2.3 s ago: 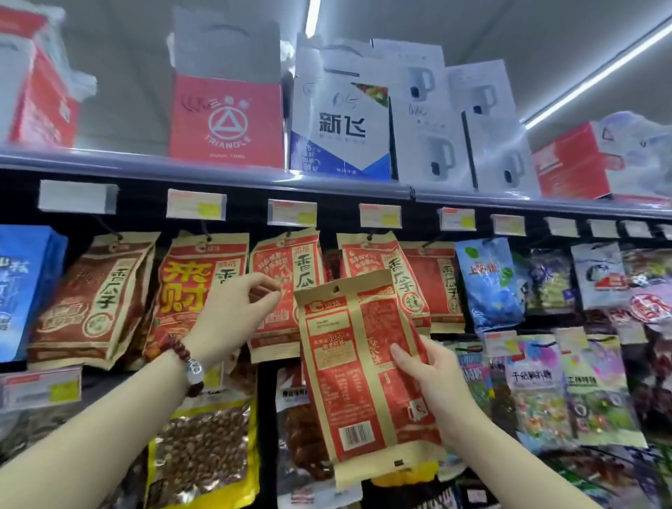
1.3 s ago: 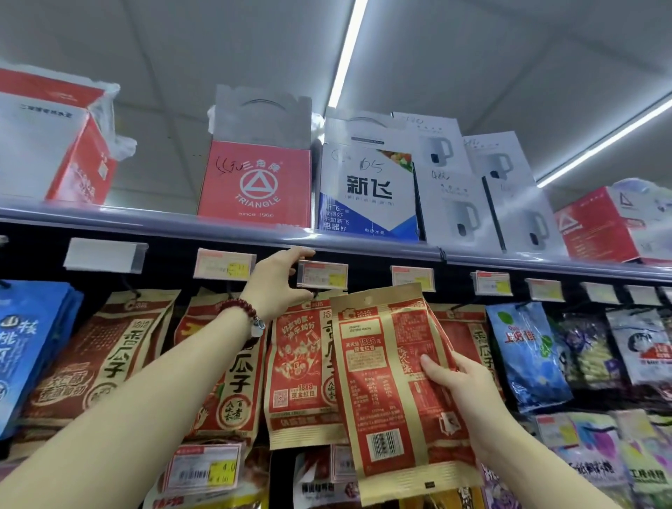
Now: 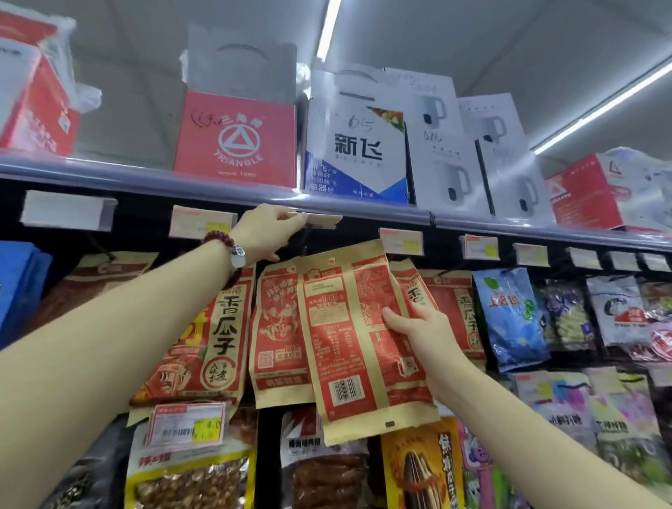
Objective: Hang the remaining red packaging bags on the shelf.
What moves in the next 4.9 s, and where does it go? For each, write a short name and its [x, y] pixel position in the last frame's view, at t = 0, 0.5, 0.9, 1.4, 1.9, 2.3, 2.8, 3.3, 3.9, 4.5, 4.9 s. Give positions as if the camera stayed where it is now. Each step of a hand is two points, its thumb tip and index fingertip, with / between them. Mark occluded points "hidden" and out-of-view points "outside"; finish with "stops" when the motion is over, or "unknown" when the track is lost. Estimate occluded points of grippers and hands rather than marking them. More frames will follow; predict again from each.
red and tan sunflower seed bag: [362, 341] [341, 320] [323, 314] [320, 308] [306, 316] [303, 323] [305, 319] [316, 319] stops
clear plastic price tag holder: [317, 220] [316, 218] [315, 218] [314, 219] [315, 225] [309, 235] stops
left hand: [306, 211]/[304, 213] [302, 206]/[301, 213] [302, 207]/[299, 224] [303, 209]/[304, 226] [301, 217]/[303, 219] [300, 244]/[300, 212] [293, 306]/[302, 286] [387, 470]/[392, 466] unknown
right hand: [379, 309]/[380, 303] [358, 292]/[355, 292] [335, 293]/[345, 296] [334, 295]/[343, 298] [332, 299]/[339, 301] [332, 302]/[351, 308] [336, 329]/[350, 335] [452, 507]/outside unknown

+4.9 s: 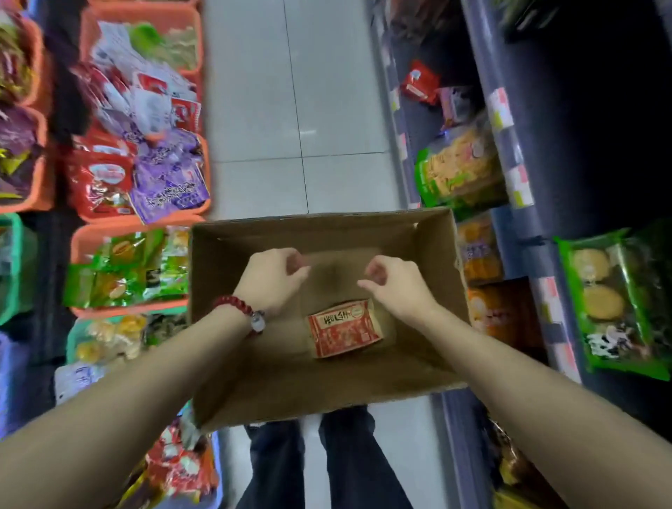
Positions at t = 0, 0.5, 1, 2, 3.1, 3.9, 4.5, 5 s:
red and tan sunflower seed bag: [344, 329] [344, 329] [340, 326] [327, 288] hidden hidden hidden hidden
left hand: [309, 260]/[306, 262] [302, 293]/[300, 293] [307, 294]/[307, 295] [284, 269]/[280, 262] unknown
right hand: [356, 280]/[364, 278] [335, 309]/[338, 301] [333, 319]/[333, 294] [336, 300]/[336, 278] unknown

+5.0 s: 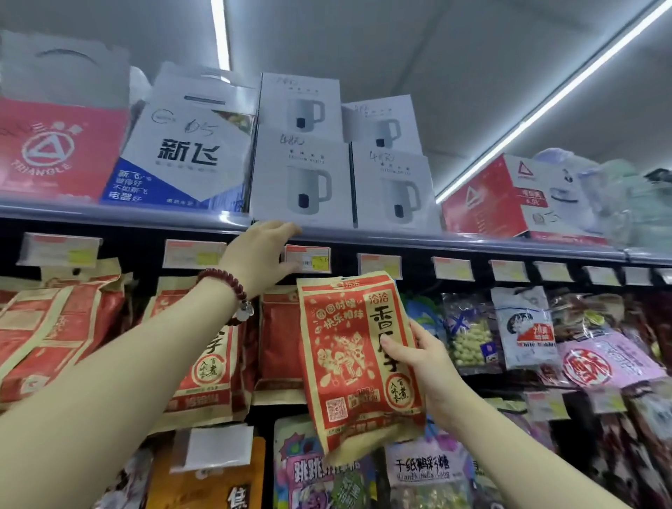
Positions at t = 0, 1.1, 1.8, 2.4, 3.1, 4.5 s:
red and tan sunflower seed bag: [52, 336] [52, 336] [52, 336] [52, 336] [52, 336] [21, 353]
red and tan sunflower seed bag: [359, 364] [315, 332] [305, 348] [305, 347] [287, 347] [261, 349]
left hand: [299, 258]/[301, 225] [300, 245]/[304, 243] [301, 266]/[305, 245] [243, 287]/[261, 271] [32, 321]/[67, 306] outside
right hand: [377, 338]/[376, 325] [334, 311]/[334, 299] [321, 330]/[323, 320] [318, 331]/[325, 326] [309, 374]/[328, 357] [56, 343]/[66, 340]

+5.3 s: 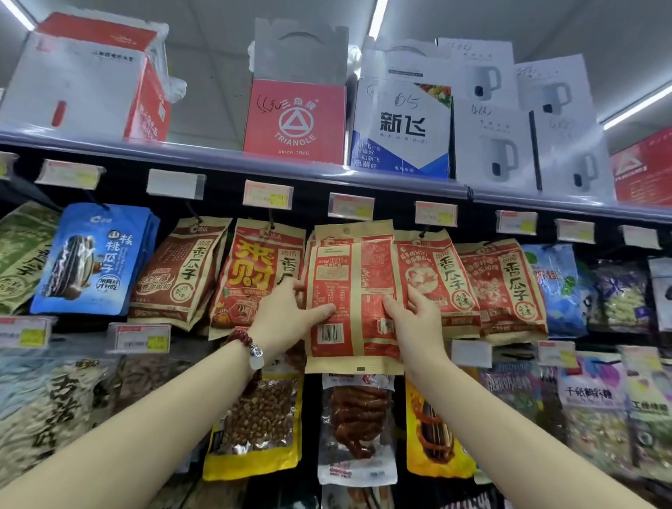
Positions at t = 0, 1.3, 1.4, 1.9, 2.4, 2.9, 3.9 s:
red and tan sunflower seed bag: [354, 297] [340, 315] [339, 321] [353, 319] [382, 303] [392, 316] [355, 276]
left hand: [336, 303]/[311, 283] [335, 260]/[345, 240] [333, 267]/[342, 246] [336, 264]/[346, 241] [329, 245]/[346, 221] [341, 222]/[345, 177] [349, 194]/[353, 193]
right hand: [385, 292]/[381, 283] [362, 312]/[362, 285] [378, 295]/[381, 276] [380, 288]/[370, 282] [406, 277]/[405, 268] [415, 287]/[419, 276] [371, 244]/[373, 243]

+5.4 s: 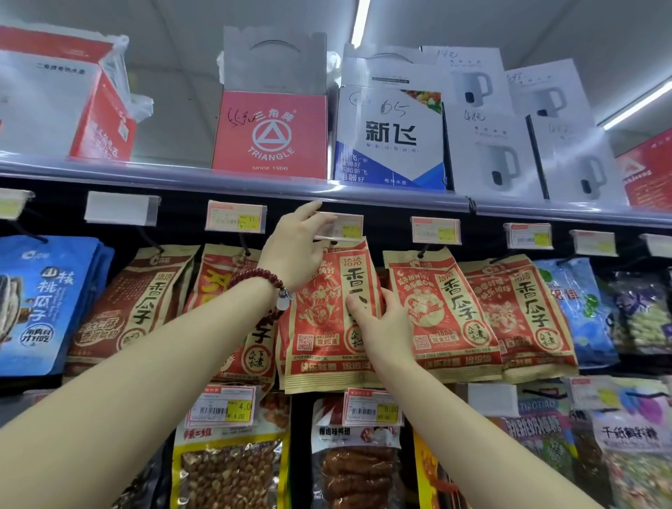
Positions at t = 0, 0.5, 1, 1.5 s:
left hand: [321, 242]/[335, 211] [325, 317]/[306, 262] [331, 342]/[300, 279] [326, 343]/[297, 284]
right hand: [348, 292]/[366, 285] [347, 301]/[382, 278] [345, 307]/[369, 273] [341, 316]/[365, 278]

